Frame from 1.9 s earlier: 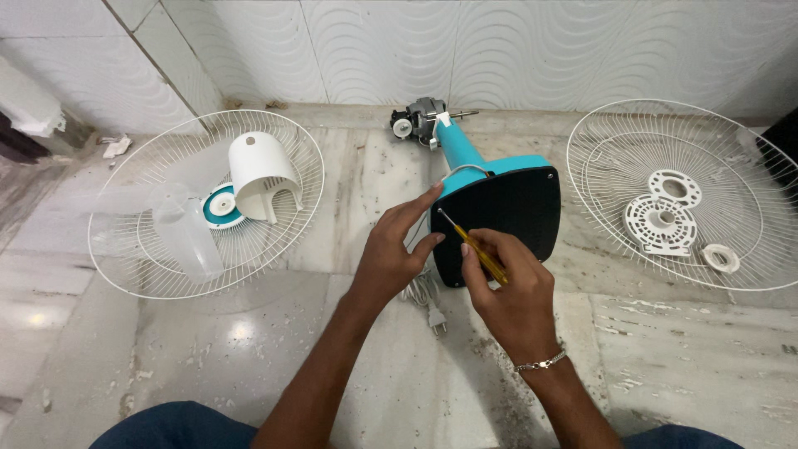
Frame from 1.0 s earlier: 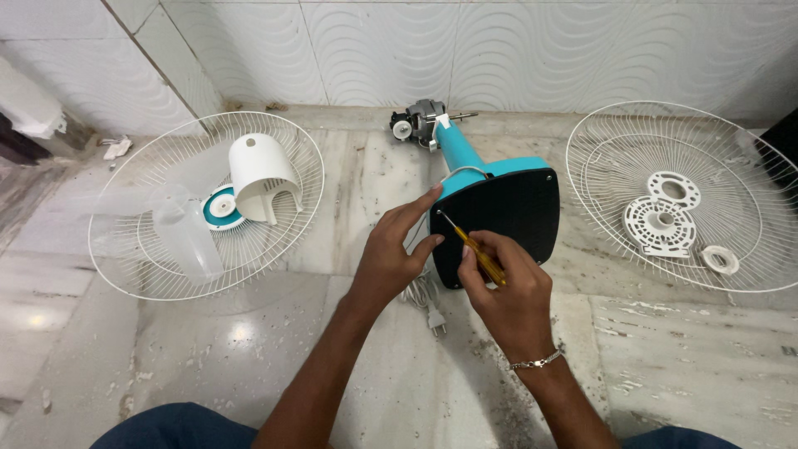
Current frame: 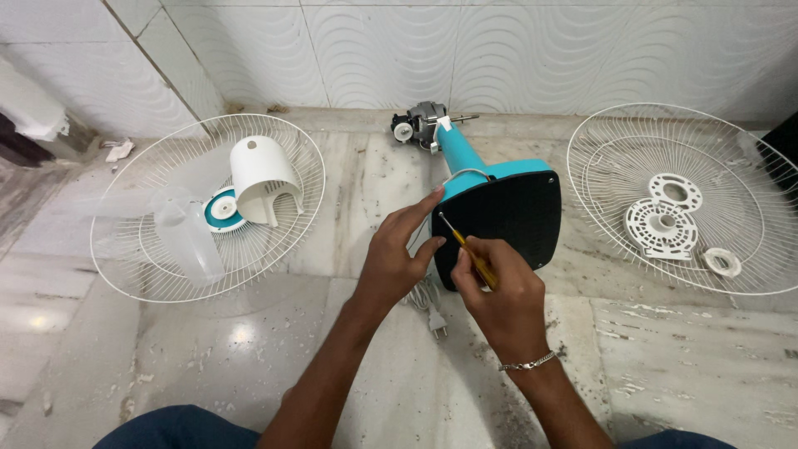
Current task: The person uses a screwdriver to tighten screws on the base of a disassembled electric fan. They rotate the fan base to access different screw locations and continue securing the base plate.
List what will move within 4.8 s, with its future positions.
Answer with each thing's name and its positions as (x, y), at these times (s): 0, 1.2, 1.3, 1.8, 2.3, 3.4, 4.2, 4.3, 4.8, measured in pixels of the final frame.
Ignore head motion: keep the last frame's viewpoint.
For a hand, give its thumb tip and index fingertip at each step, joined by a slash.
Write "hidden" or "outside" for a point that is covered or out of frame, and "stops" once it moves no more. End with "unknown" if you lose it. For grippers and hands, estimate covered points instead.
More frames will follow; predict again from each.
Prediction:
yellow-handled screwdriver: (471, 254) (478, 250) (476, 252) (474, 250) (468, 251) (508, 219) (487, 243) (482, 248) (471, 250)
right hand: (461, 252)/(470, 242) (469, 251)/(475, 234) (466, 255)/(471, 235) (464, 253)/(470, 235) (459, 248)/(468, 238) (523, 227)/(514, 222) (476, 250)/(488, 226) (473, 252)/(481, 230) (464, 257)/(469, 236)

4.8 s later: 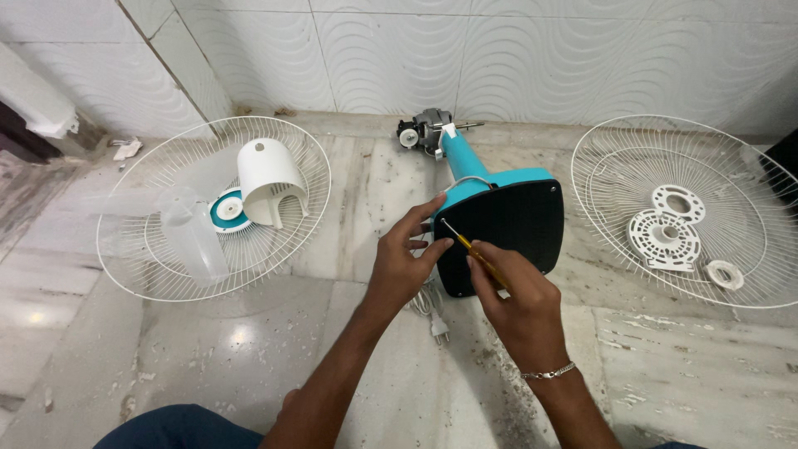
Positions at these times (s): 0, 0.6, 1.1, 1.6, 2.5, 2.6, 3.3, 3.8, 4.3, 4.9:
yellow-handled screwdriver: (478, 257) (465, 243) (455, 249) (491, 260) (472, 253) (465, 248) (461, 246) (531, 250) (647, 261) (638, 312)
left hand: (451, 244)/(443, 195) (452, 243)/(450, 199) (447, 243)/(449, 200) (452, 243)/(450, 200) (449, 243)/(447, 197) (449, 242)/(446, 197) (449, 240)/(445, 195) (451, 240)/(448, 198) (439, 232)/(432, 202) (375, 260)/(380, 267)
right hand: (471, 264)/(476, 244) (471, 260)/(473, 242) (462, 258)/(460, 257) (485, 261)/(494, 249) (464, 259)/(474, 248) (461, 260)/(472, 257) (468, 246)/(465, 264) (536, 243)/(518, 256) (624, 266)/(617, 256) (619, 318)/(629, 309)

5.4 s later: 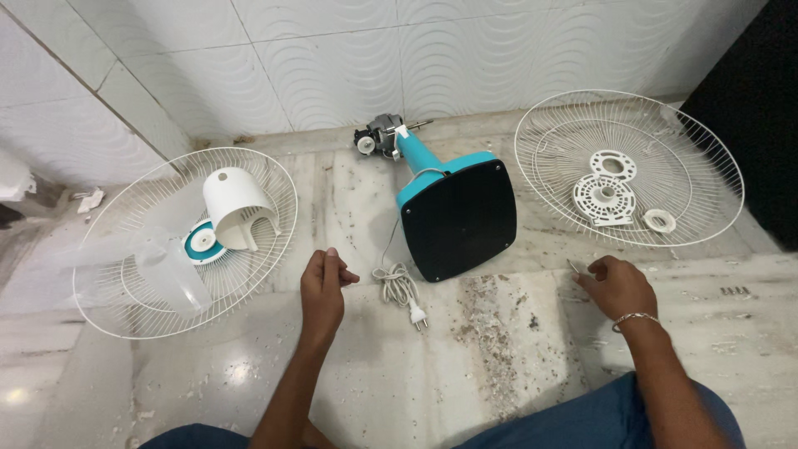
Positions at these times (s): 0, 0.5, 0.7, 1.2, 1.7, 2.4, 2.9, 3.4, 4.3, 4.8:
teal fan body with black base plate: (450, 201) (450, 201) (450, 201) (444, 208) (433, 218) (440, 222) (444, 223) (432, 230) (439, 219) (442, 220)
bundled white power cord with plug: (397, 286) (397, 286) (397, 286) (397, 286) (397, 286) (397, 286) (333, 302) (297, 297) stops
left hand: (330, 250)/(343, 269) (331, 264)/(347, 267) (332, 271)/(343, 281) (360, 241)/(373, 244) (391, 248)/(373, 217) (408, 280)/(389, 265) (338, 288)/(331, 271) (366, 241)/(355, 216) (392, 270)/(371, 248) (399, 276)/(378, 254)
right hand: (578, 279)/(592, 271) (531, 210)/(542, 197) (504, 211)/(528, 177) (475, 235)/(504, 190) (477, 244)/(497, 199) (489, 236)/(508, 201) (496, 231)/(521, 207) (474, 252)/(494, 215) (484, 243)/(502, 192) (488, 241)/(506, 187)

